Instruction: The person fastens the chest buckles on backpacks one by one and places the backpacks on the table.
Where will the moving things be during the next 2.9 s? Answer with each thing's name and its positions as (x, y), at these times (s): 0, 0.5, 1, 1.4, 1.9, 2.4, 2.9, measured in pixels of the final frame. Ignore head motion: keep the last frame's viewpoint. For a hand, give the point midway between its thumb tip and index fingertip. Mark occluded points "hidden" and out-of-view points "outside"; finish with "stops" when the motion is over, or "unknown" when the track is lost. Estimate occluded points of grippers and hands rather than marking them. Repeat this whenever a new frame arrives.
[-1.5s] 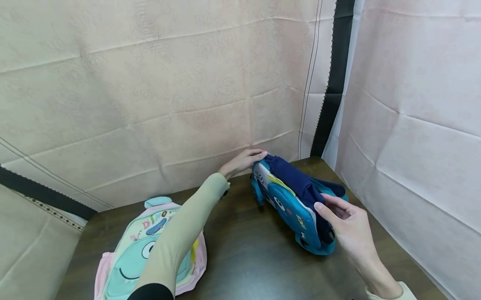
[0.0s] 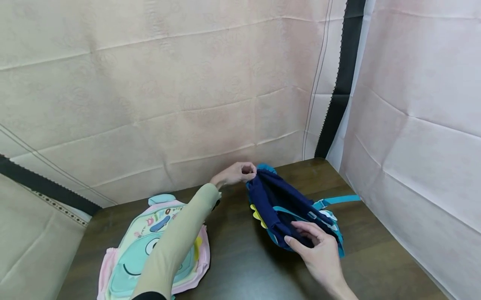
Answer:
blue dinosaur backpack: (289, 210) (286, 213) (284, 215) (283, 217) (283, 218) (280, 218) (279, 217)
left hand: (254, 176) (246, 186) (243, 191) (244, 194) (241, 196) stops
right hand: (286, 228) (271, 238) (262, 249) (260, 255) (271, 249) (305, 226) (316, 222)

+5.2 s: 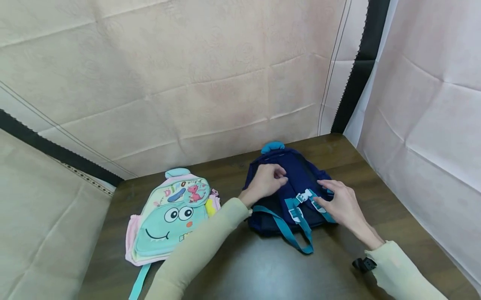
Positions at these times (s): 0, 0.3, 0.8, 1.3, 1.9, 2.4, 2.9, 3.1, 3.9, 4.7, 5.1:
left hand: (285, 176) (301, 197) (298, 201) (291, 201) (289, 200) (288, 198) (288, 195) (288, 195) (289, 194) stops
right hand: (314, 190) (305, 192) (301, 194) (298, 198) (296, 200) (296, 196) (299, 196) (300, 196) stops

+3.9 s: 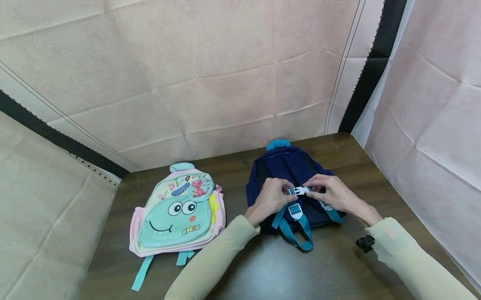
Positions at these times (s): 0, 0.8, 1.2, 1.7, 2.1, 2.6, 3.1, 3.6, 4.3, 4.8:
left hand: (293, 193) (295, 193) (296, 193) (297, 195) (294, 199) (289, 200) (278, 197) (257, 190) (228, 180) (213, 173)
right hand: (305, 191) (305, 191) (305, 192) (303, 194) (300, 197) (299, 196) (288, 204) (262, 226) (237, 242) (228, 235)

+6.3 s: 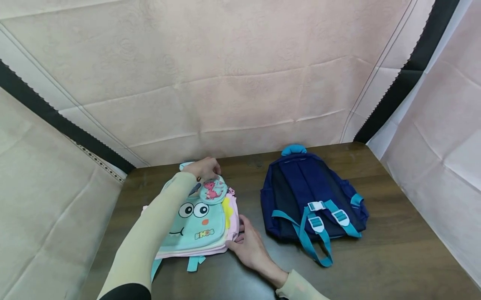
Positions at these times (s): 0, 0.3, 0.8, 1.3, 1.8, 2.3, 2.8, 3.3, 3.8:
left hand: (218, 177) (217, 176) (216, 178) (216, 177) (216, 177) (215, 174) (214, 173) (214, 169) (215, 167)

